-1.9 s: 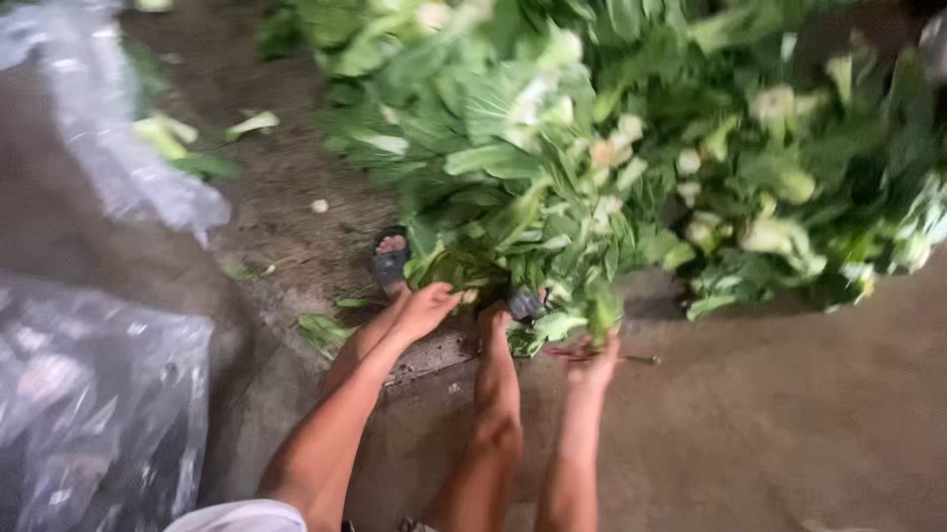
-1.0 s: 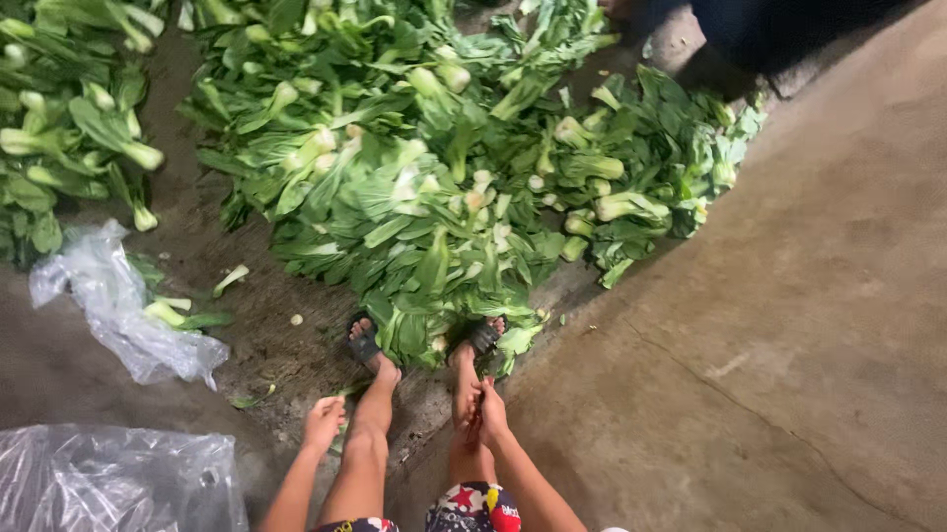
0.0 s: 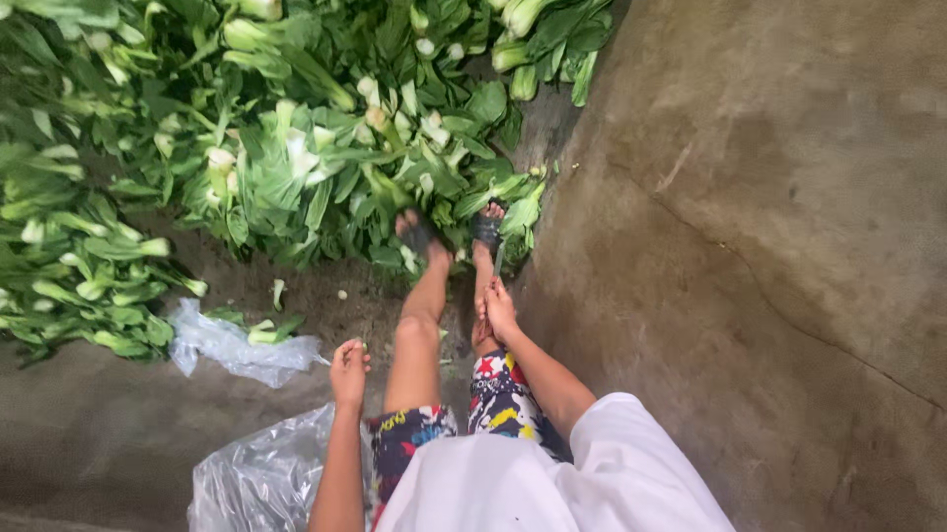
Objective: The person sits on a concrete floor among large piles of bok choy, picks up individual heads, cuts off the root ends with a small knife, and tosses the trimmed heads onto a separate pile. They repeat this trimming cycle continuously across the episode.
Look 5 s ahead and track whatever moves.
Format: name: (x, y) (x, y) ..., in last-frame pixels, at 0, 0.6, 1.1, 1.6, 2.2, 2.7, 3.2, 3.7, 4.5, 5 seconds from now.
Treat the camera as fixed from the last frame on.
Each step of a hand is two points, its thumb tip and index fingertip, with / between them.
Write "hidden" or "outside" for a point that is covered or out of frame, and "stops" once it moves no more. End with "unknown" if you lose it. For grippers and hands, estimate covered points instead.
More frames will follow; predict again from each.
small knife with red handle: (497, 266) (464, 255) (426, 221) (453, 115) (476, 28) (457, 11) (475, 52) (476, 49) (479, 40) (455, 65)
large bok choy head: hidden hidden hidden hidden hidden hidden (500, 22) (501, 52) (440, 58) (408, 87)
left hand: (360, 330)/(360, 326) (335, 292)/(342, 292) (284, 262)/(297, 263) (349, 182)/(357, 179) (385, 49)/(391, 46) (343, 50)/(354, 47) (374, 54)/(379, 49) (395, 63)/(401, 59) (434, 75)/(446, 60) (415, 100)/(404, 77)
right hand: (481, 271)/(476, 266) (444, 255)/(443, 262) (409, 214)/(406, 219) (455, 146)/(452, 132) (484, 53)/(475, 46) (461, 30)/(456, 27) (471, 75)/(472, 56) (485, 55)/(483, 31) (463, 76)/(464, 73) (449, 85)/(447, 71)

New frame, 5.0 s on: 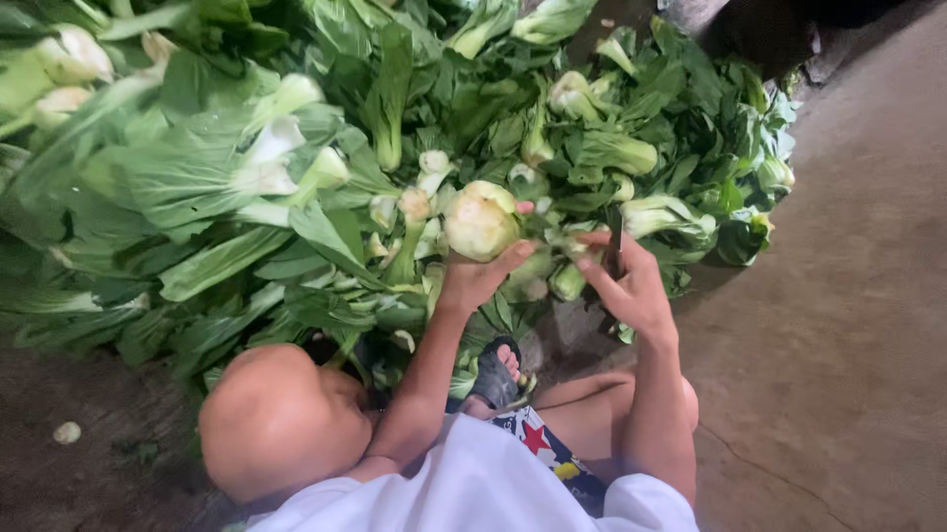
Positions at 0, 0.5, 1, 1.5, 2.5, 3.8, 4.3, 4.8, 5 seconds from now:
small knife with red handle: (614, 244) (533, 265) (513, 278) (534, 256) (537, 253) (560, 263) hidden hidden hidden
large bok choy head: (482, 222) (514, 238) (502, 249) (489, 252) (497, 268) (513, 248) (551, 239) (638, 216) (593, 105)
left hand: (527, 248)/(513, 205) (533, 270)/(491, 205) (516, 278)/(485, 223) (504, 279)/(473, 232) (517, 292)/(498, 253) (503, 249)/(497, 208) (501, 200)/(509, 199) (517, 219)/(506, 204) (527, 255)/(496, 216)
right hand: (582, 262)/(584, 243) (583, 245)/(570, 269) (557, 255)/(555, 284) (555, 244)/(546, 272) (566, 238)/(566, 264) (529, 295)/(544, 271) (577, 274)/(586, 261) (640, 219)/(659, 212) (638, 47)/(658, 30)

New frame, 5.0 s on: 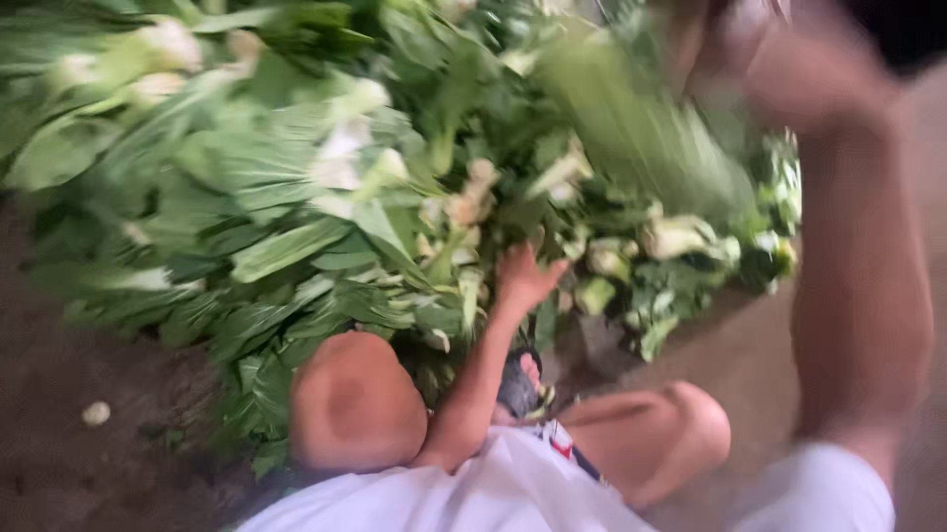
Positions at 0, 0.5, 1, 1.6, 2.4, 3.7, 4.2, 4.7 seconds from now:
small knife with red handle: hidden (532, 75) (569, 86) (575, 175) (583, 283) (789, 233) (788, 207) (770, 176)
slender bok choy head: (441, 118) (441, 118) (474, 85) (524, 240) (570, 278) (735, 260) (747, 227) (736, 199)
left hand: (567, 264)/(537, 226) (577, 257)/(562, 249) (486, 204)/(527, 189) (562, 265)/(552, 237) (565, 291)/(566, 257) (565, 175)/(542, 75) (585, 144)/(585, 119) (481, 301)/(492, 253)
right hand: (704, 71)/(719, 59) (494, 107)/(513, 89) (535, 145)/(541, 133) (654, 279)/(643, 286) (628, 272)/(605, 296) (731, 267)/(718, 247) (741, 227)/(728, 219) (728, 204)/(719, 192)

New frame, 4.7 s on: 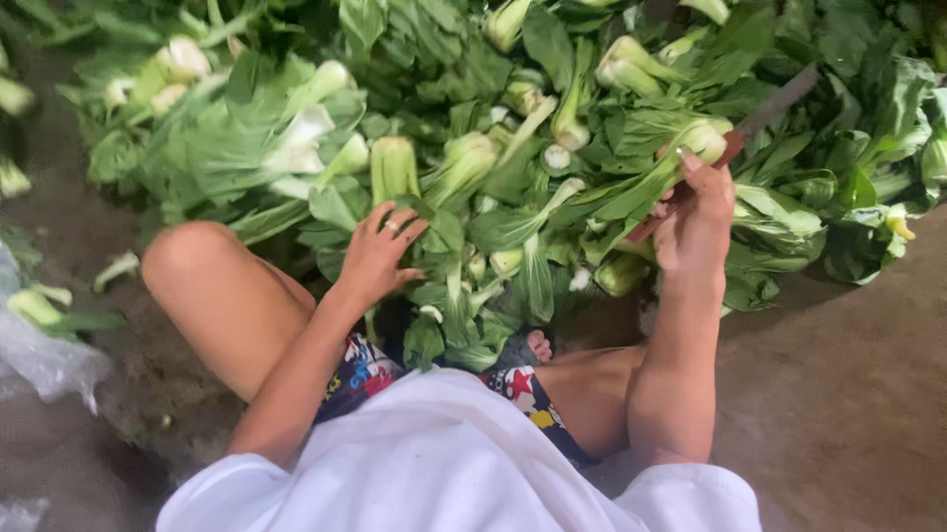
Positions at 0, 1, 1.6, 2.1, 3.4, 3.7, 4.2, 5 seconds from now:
small knife with red handle: (762, 115) (637, 102) (494, 185) (451, 176) (487, 174) (462, 190) (465, 186) (547, 129)
slender bok choy head: (688, 154) (581, 165) (500, 216) (470, 207) (504, 202) (483, 218) (490, 209) (510, 195)
bok choy head with brownish root: (394, 171) (413, 109) (419, 137) (415, 148) (443, 153) (451, 163) (446, 175) (470, 169)
left hand: (417, 272)/(425, 224) (438, 164)/(406, 91) (444, 195)/(417, 113) (443, 199)/(424, 129) (469, 193)/(448, 134) (475, 206)/(448, 140) (469, 214)/(445, 149) (462, 186)/(457, 143)
right hand: (694, 161)/(693, 144) (554, 176)/(584, 138) (481, 227)/(513, 202) (456, 218)/(479, 191) (492, 215)/(520, 192) (472, 225)/(496, 205) (476, 208)/(503, 194) (469, 214)/(503, 183)

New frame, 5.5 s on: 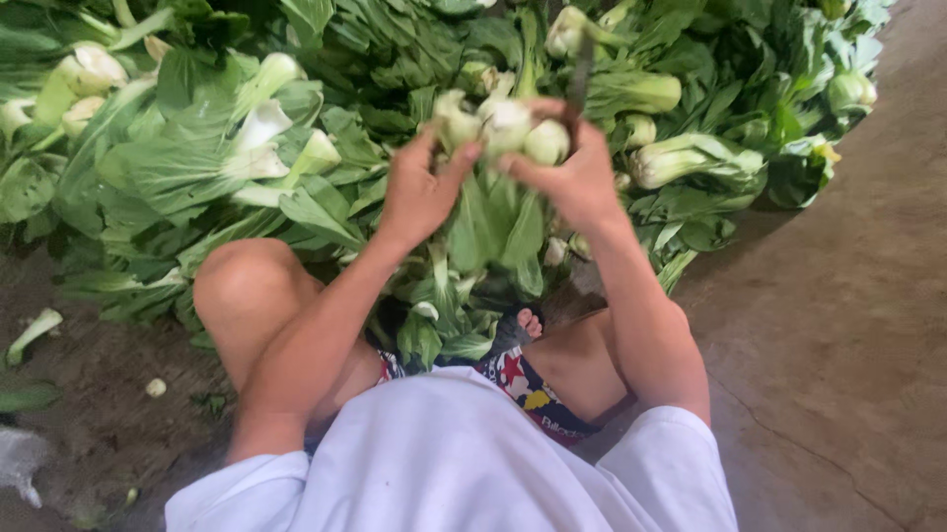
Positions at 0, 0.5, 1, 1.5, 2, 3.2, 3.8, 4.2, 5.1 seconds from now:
small knife with red handle: (579, 81) (792, 65) (782, 63) (579, 127) (526, 147) (553, 97) (632, 53) (694, 20) outside
slender bok choy head: (545, 145) (706, 114) (698, 123) (570, 179) (542, 176) (570, 127) (565, 148) (642, 97) (641, 48)
bok choy head with brownish root: (503, 130) (676, 77) (656, 91) (534, 159) (521, 143) hidden (536, 141) (617, 75) (599, 37)
thick bok choy head: hidden (441, 134) (448, 142) (492, 112) (466, 115) (491, 183) (489, 105) (567, 28) (584, 75)
left hand: (474, 147)/(468, 130) (497, 167)/(451, 120) (459, 180)/(421, 138) (482, 153)/(478, 95) (504, 167)/(451, 87) (507, 235)/(482, 150) (452, 89)/(468, 68) (469, 65)/(432, 42) outside
right hand: (506, 164)/(525, 108) (684, 106)/(687, 67) (658, 124)/(678, 59) (536, 198)/(544, 126) (521, 189)/(532, 111) (561, 143)/(584, 93) (560, 160)/(532, 111) (641, 106)/(603, 52) (627, 34)/(607, 7)

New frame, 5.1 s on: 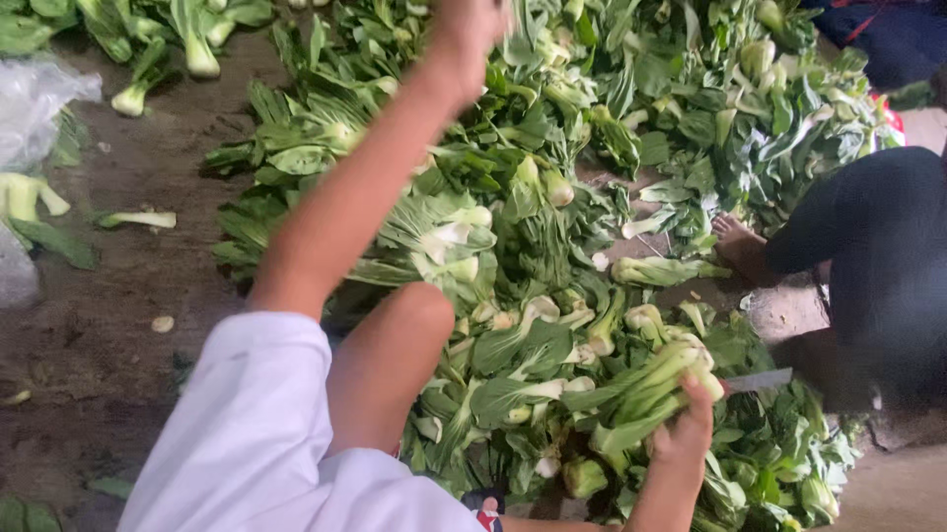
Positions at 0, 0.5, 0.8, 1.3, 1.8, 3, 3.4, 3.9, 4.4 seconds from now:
small knife with red handle: (752, 381) (711, 350) (767, 430) hidden hidden (582, 385) (577, 388) hidden hidden
thick bok choy head: (651, 381) (624, 348) (439, 154) hidden hidden hidden hidden hidden hidden
plump bok choy head: hidden hidden hidden (658, 416) (661, 375) (575, 351) (568, 364) (562, 357) (543, 336)
left hand: outside (619, 394)/(644, 358) (440, 174)/(451, 162) (558, 286)/(566, 297) (545, 279)/(548, 288) (566, 388)/(582, 330) (558, 391)/(575, 338) (570, 384)/(577, 327) (561, 375)/(557, 341)
right hand: (689, 379)/(679, 354) (676, 358)/(644, 345) (711, 409)/(700, 401) (659, 432)/(670, 435) (659, 375)/(661, 375) (632, 389)/(603, 403) (624, 393)/(597, 406) (669, 407)/(641, 431) (630, 486)/(649, 464)

